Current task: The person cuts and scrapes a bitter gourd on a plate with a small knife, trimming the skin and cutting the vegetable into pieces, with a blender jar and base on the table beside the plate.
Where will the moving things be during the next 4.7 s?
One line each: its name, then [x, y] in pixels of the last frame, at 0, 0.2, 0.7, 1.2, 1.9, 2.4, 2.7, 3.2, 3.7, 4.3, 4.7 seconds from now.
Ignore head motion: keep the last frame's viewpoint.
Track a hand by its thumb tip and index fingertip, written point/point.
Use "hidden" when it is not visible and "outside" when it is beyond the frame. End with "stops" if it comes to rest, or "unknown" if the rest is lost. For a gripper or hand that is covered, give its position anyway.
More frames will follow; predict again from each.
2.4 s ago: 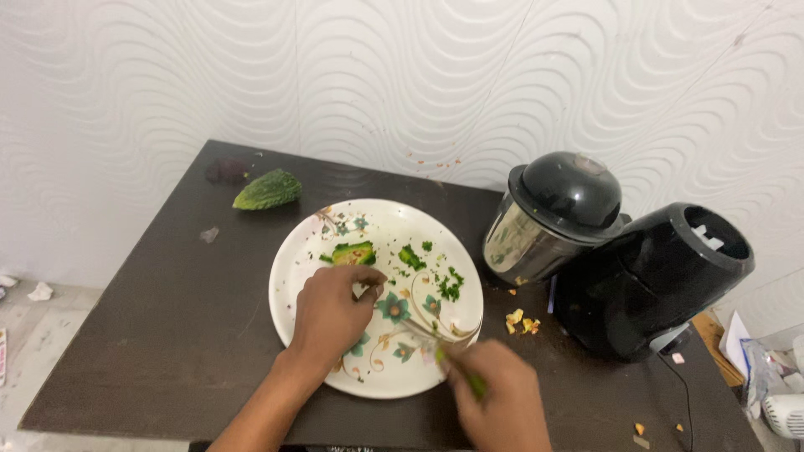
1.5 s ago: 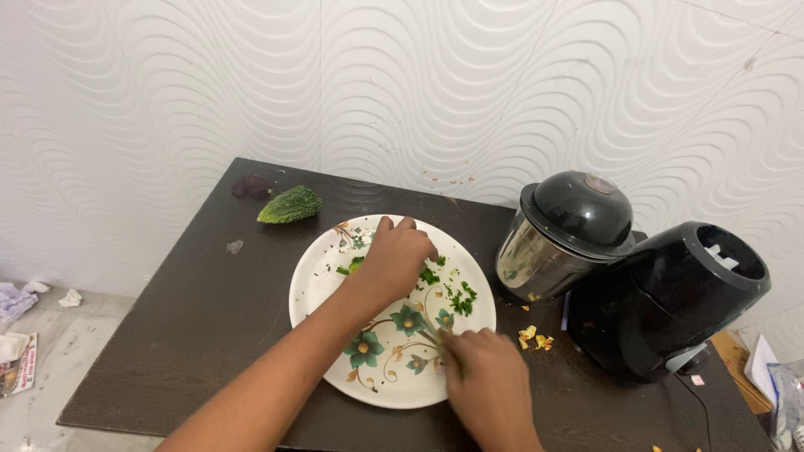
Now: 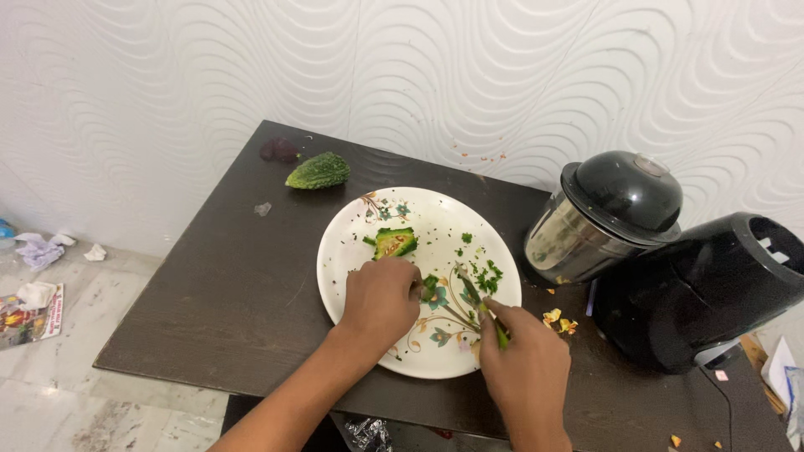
small green-handled knife: [484, 310] [469, 319] [459, 315] [443, 328] [449, 317] [440, 319] [442, 343] [473, 360] [468, 298] [440, 338] [450, 341]
small green bitter gourd piece: [428, 286] [430, 291] [440, 295] [438, 296] [436, 302] [436, 296] [437, 296] [435, 299] [431, 289] [430, 293] [427, 299]
left hand: [413, 290]/[414, 289] [421, 286]/[427, 266] [425, 297]/[426, 293] [428, 304]/[423, 302] [427, 302]/[428, 295] [421, 303]/[425, 297] [417, 295]/[424, 295] [419, 303]/[430, 291] [413, 310]/[413, 305] [420, 311]/[414, 314] [409, 311]/[416, 308]
right hand: [486, 317]/[491, 301] [471, 331]/[476, 314] [462, 326]/[461, 304] [447, 359]/[448, 334] [452, 329]/[446, 305] [439, 339]/[441, 314] [448, 366]/[449, 351] [474, 369]/[475, 342] [468, 309]/[471, 290] [444, 362]/[440, 336] [454, 359]/[451, 335]

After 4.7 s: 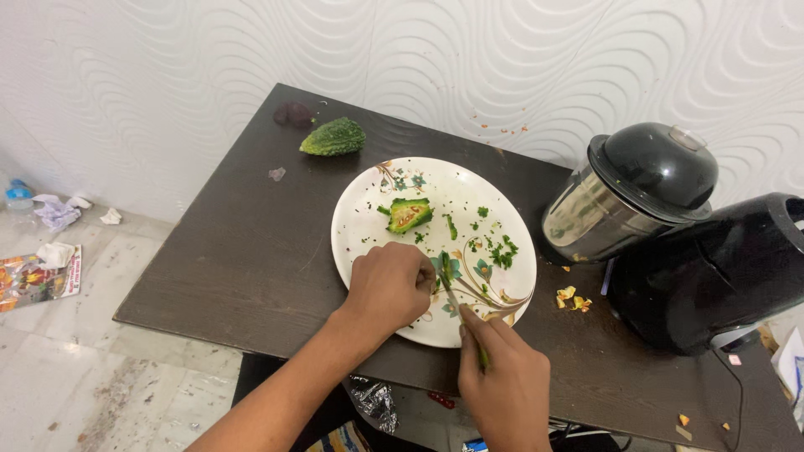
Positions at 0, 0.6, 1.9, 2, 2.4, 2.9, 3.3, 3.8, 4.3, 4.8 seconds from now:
small green-handled knife: [461, 314] [456, 316] [484, 288] [478, 285] [483, 294] [473, 296] [474, 286] [472, 294] [470, 295] [466, 290]
small green bitter gourd piece: [438, 272] [435, 275] [460, 256] [459, 257] [458, 259] [458, 266] stops
left hand: [419, 284]/[426, 281] [411, 286]/[421, 275] [446, 261]/[453, 255] [446, 264]/[452, 258] [443, 264]/[446, 260] [442, 268]/[444, 266] [445, 261]/[447, 254] [444, 265]/[446, 256] [437, 266]/[440, 261] [437, 266]/[438, 264]
right hand: [465, 332]/[463, 309] [463, 340]/[459, 309] [487, 301]/[488, 281] [481, 299]/[480, 281] [487, 318]/[485, 295] [476, 316]/[474, 291] [479, 300]/[478, 280] [480, 318]/[477, 295] [475, 316]/[472, 295] [472, 309]/[469, 289]

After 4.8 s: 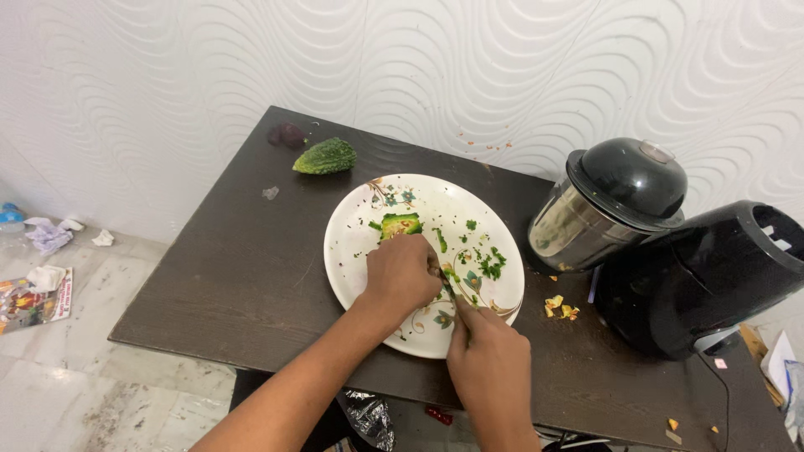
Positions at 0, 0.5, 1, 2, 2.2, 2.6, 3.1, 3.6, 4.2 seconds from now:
small green-handled knife: [455, 299] [452, 293] [461, 297] [476, 318] [501, 297] [494, 309] [482, 293] [483, 313] [488, 247]
left hand: [428, 277]/[429, 275] [428, 276]/[428, 269] [424, 276]/[425, 270] [423, 273]/[431, 266] [422, 273]/[431, 267] [446, 265]/[448, 260] [453, 268]/[452, 266] [439, 247]/[444, 238] [439, 260]/[451, 241]
right hand: [461, 317]/[458, 299] [459, 310]/[456, 290] [466, 312]/[464, 295] [477, 335]/[470, 309] [503, 308]/[500, 286] [495, 318]/[497, 294] [483, 306]/[482, 285] [491, 335]/[478, 310] [489, 252]/[489, 243]

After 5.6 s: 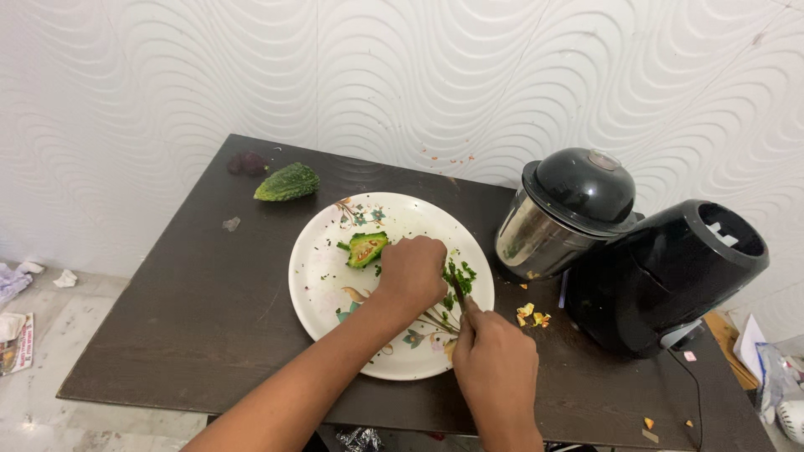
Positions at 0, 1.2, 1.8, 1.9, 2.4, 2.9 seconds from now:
small green-handled knife: [462, 301] [471, 314] [441, 314] [437, 316] [426, 314] [421, 312]
thin strip of bitter gourd skin: [446, 276] [415, 289] [411, 296] [411, 297] [409, 295] [403, 290]
left hand: [434, 279]/[434, 272] [403, 288]/[402, 293] [406, 295]/[404, 288] [398, 296]/[402, 293] [394, 295]/[396, 297] [389, 296]/[390, 296]
right hand: [469, 320]/[465, 297] [470, 319]/[471, 296] [445, 326]/[445, 312] [441, 335]/[434, 306] [429, 326]/[423, 304] [425, 327]/[420, 302]

